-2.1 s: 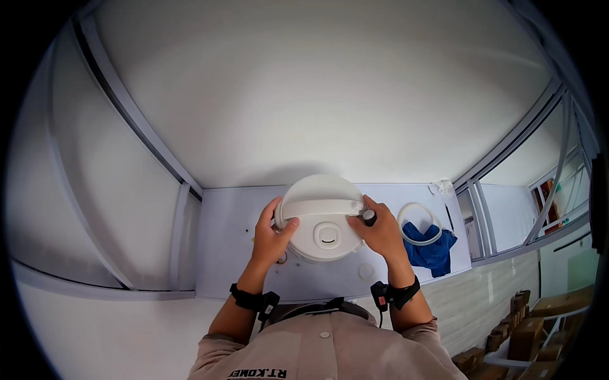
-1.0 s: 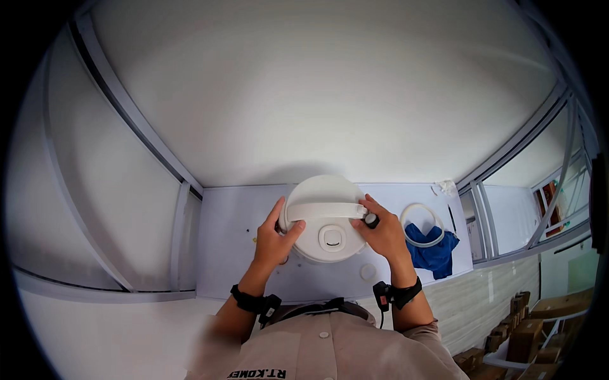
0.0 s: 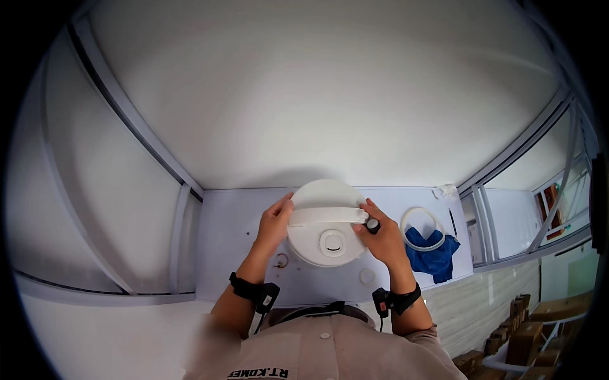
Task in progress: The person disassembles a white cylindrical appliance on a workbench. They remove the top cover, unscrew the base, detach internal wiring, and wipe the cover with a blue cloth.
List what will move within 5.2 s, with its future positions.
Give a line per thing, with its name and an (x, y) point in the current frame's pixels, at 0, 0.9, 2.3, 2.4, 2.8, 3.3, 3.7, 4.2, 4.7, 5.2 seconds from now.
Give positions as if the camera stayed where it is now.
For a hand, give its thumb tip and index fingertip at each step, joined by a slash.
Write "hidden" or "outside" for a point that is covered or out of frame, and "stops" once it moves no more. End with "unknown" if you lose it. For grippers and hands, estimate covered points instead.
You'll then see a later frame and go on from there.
white rice cooker: (327, 223) (333, 224) (341, 222) (342, 222) (338, 222) (343, 230) (345, 229) (345, 229) (341, 235) (341, 236)
gray and white screwdriver with black shaft: (372, 225) (380, 215) (366, 252) (366, 253) (364, 246) (371, 250) (375, 279) (374, 271) (378, 266) (382, 260)
left hand: (291, 200)/(292, 194) (296, 213)/(294, 203) (310, 220)/(301, 205) (311, 218)/(302, 206) (308, 217)/(298, 201) (315, 259)/(304, 231) (326, 270)/(329, 242) (322, 267)/(323, 251) (335, 269)/(331, 244) (334, 266)/(337, 243)
right hand: (356, 227)/(362, 206) (364, 213)/(374, 203) (336, 245)/(343, 246) (336, 245)/(343, 246) (338, 241)/(345, 240) (357, 247)/(365, 244) (340, 276)/(344, 261) (336, 275)/(342, 262) (346, 270)/(353, 244) (348, 266)/(350, 243)

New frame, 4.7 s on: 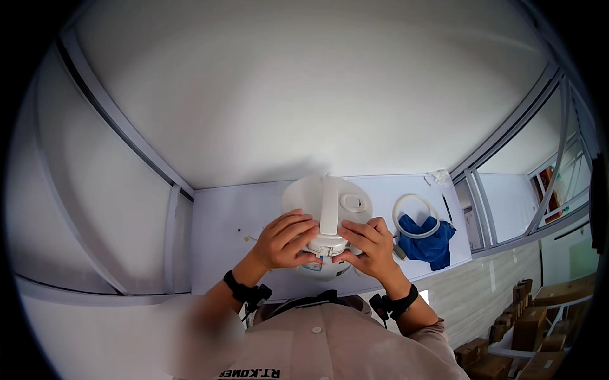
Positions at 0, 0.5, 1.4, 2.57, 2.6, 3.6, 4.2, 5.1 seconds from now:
white rice cooker: (327, 222) (326, 224) (326, 224) (322, 227) (322, 227) (323, 230) (321, 229) (323, 234)
gray and white screwdriver with black shaft: (367, 253) (370, 246) (371, 242) (364, 250) (364, 250) (364, 244) (362, 241) (365, 255)
left hand: (322, 257)/(316, 232) (322, 255)/(322, 230) (327, 252)/(321, 225) (325, 255)/(317, 232) (325, 254)/(317, 231) (323, 247)/(320, 223) (323, 243)/(319, 220) (325, 258)/(320, 237)
right hand: (335, 258)/(339, 231) (336, 254)/(336, 230) (338, 247)/(340, 225) (339, 250)/(340, 229) (339, 250)/(340, 228) (341, 245)/(341, 220) (339, 240)/(341, 216) (342, 264)/(344, 233)

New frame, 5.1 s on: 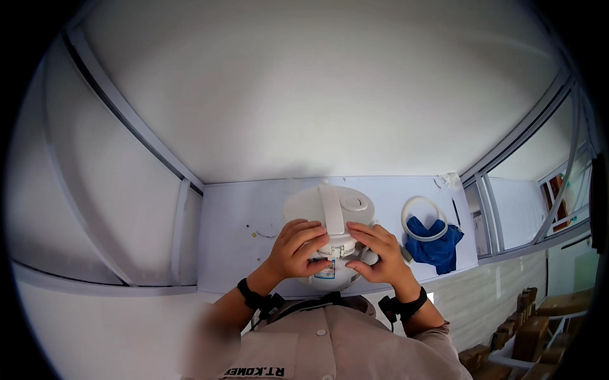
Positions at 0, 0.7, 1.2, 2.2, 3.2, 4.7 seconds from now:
white rice cooker: (329, 234) (327, 229) (328, 231) (325, 231) (330, 223) (348, 223)
gray and white screwdriver with black shaft: (370, 256) (366, 244) (374, 239) (368, 241) (388, 229) (394, 267)
left hand: (330, 258)/(326, 237) (337, 257)/(331, 224) (341, 254)/(333, 225) (337, 254)/(323, 228) (330, 271)/(325, 261) (350, 271)/(361, 252)
right hand: (346, 265)/(350, 234) (341, 253)/(348, 220) (344, 248)/(344, 219) (339, 246)/(341, 222) (375, 221)/(379, 208) (369, 266)/(397, 240)

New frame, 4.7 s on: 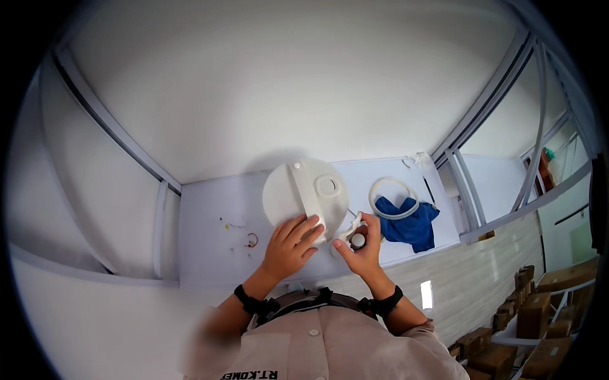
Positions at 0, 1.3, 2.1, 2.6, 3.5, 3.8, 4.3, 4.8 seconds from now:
gray and white screwdriver with black shaft: (358, 241) (336, 253) (332, 251) (331, 251) (332, 249) (339, 247) hidden hidden
small white plastic hinge cover: (350, 227) (329, 243) (330, 240) (329, 241) (330, 236) (329, 234) (331, 235) (324, 235)
left hand: (314, 249)/(321, 228) (320, 250)/(325, 226) (319, 246)/(322, 224) (317, 245)/(320, 224) (319, 241)/(323, 229) (316, 239)/(321, 227) (316, 237)/(322, 229) (316, 242)/(308, 215)
right hand: (333, 243)/(358, 214) (316, 249)/(343, 229) (316, 248)/(339, 229) (314, 248)/(340, 228) (318, 245)/(342, 222) (324, 244)/(338, 220) (337, 236)/(330, 202) (332, 237)/(325, 202)

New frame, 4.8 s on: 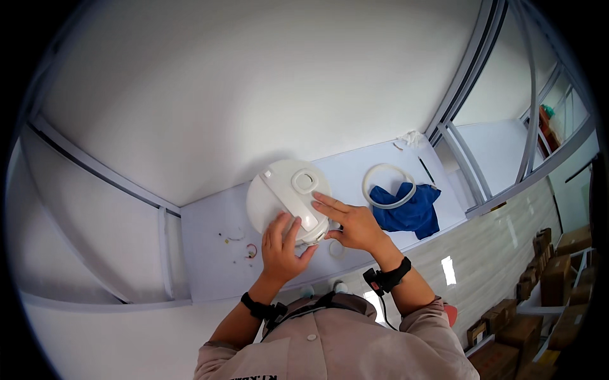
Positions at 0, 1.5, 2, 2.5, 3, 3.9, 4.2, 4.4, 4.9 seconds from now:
white rice cooker: (289, 201) (289, 200) (290, 200) (290, 200) (290, 200) (292, 201) (297, 202) (298, 205) (292, 215)
gray and white screwdriver with black shaft: hidden (344, 215) (342, 223) (339, 231) (351, 237) (359, 232) (363, 233) (367, 232) (359, 239)
small white plastic hinge cover: (318, 238) (313, 241) (314, 237) (314, 237) (314, 237) (286, 239) (282, 243) (278, 248) (294, 263)
left hand: (313, 245)/(299, 221) (314, 242)/(295, 215) (313, 242)/(294, 212) (311, 244)/(292, 212) (276, 225)/(253, 205) (253, 213)/(264, 208) (254, 219)/(267, 206) (256, 225)/(269, 211) (254, 226)/(263, 211)
right hand: (329, 238)/(314, 205) (321, 243)/(315, 208) (324, 241)/(315, 208) (326, 236)/(313, 206) (340, 221)/(343, 198) (348, 215)/(343, 201) (351, 220)/(346, 200) (354, 214)/(350, 197) (334, 214)/(338, 220)

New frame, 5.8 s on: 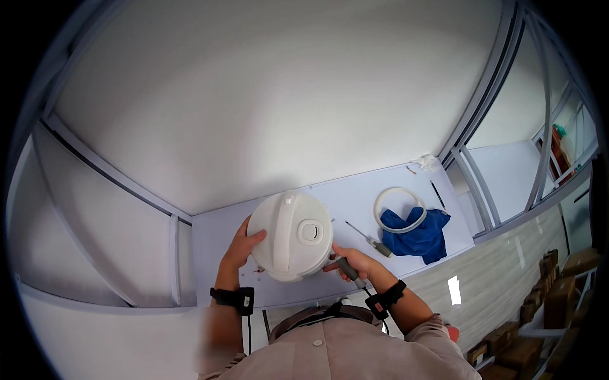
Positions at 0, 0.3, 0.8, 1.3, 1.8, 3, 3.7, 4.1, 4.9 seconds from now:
white rice cooker: (291, 236) (291, 235) (291, 236) (291, 236) (304, 249) (307, 250) (304, 250) (303, 250) (305, 241)
gray and white screwdriver with black shaft: (351, 272) (355, 274) (358, 266) (358, 258) (365, 253) (359, 264) (357, 265) (355, 264) (365, 275)
left hand: (265, 230)/(260, 213) (268, 221)/(250, 199) (294, 219)/(286, 198) (294, 219)/(292, 201) (311, 254)/(327, 234) (274, 221)/(277, 234) (332, 238)/(315, 243) (336, 239)/(313, 246) (297, 217)/(284, 224)
right hand: (334, 241)/(327, 259) (331, 253)/(332, 261) (339, 259)/(342, 256) (340, 249)/(343, 249) (346, 248)/(348, 236) (340, 269)/(346, 239) (342, 272)/(345, 240) (341, 270)/(344, 237) (348, 264)/(350, 242)

